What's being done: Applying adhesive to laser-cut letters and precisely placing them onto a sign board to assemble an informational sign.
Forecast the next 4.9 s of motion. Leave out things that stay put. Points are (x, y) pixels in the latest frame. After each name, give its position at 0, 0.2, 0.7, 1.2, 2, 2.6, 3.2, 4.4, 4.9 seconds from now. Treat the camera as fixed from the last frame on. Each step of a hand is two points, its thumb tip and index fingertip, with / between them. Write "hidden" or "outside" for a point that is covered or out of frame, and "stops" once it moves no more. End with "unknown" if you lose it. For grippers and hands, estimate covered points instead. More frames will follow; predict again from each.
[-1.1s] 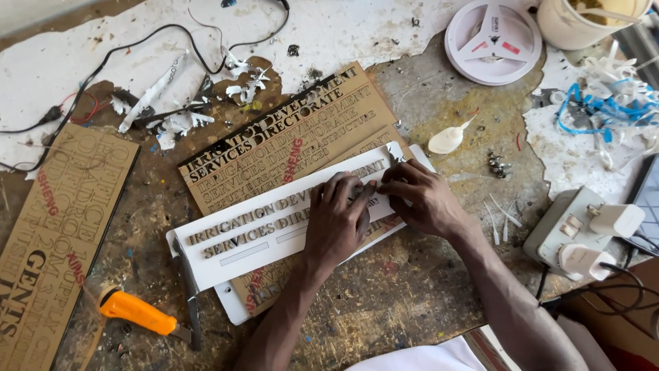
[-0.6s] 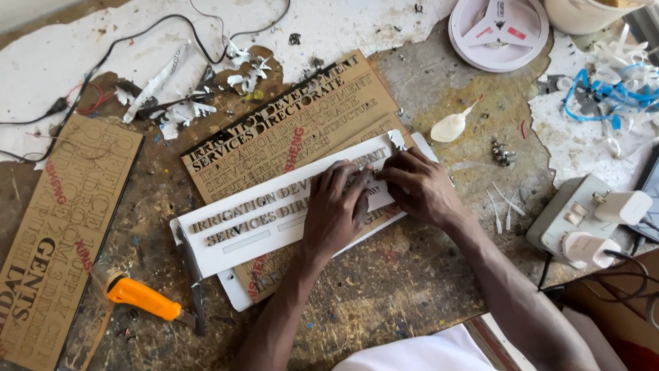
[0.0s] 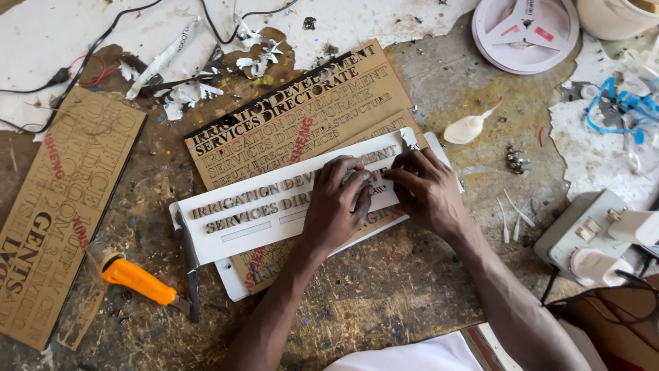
white sign board with raised letters: (299, 198) (299, 198) (299, 198) (299, 198) (299, 198) (299, 198) (304, 195) (306, 92) (315, 90)
left hand: (369, 187)/(370, 176) (360, 184)/(365, 180) (363, 185)/(366, 184) (373, 190)/(370, 174) (388, 245)/(376, 191) (334, 242)/(334, 184) (197, 240)/(169, 227) (147, 157)/(151, 141) (161, 151)/(169, 138)
right hand: (396, 179)/(387, 179) (392, 184)/(376, 179) (389, 186)/(374, 181) (391, 187)/(381, 179) (405, 248)/(405, 242) (361, 249)/(362, 251) (415, 188)/(426, 160) (448, 81)/(440, 65) (450, 79)/(446, 77)

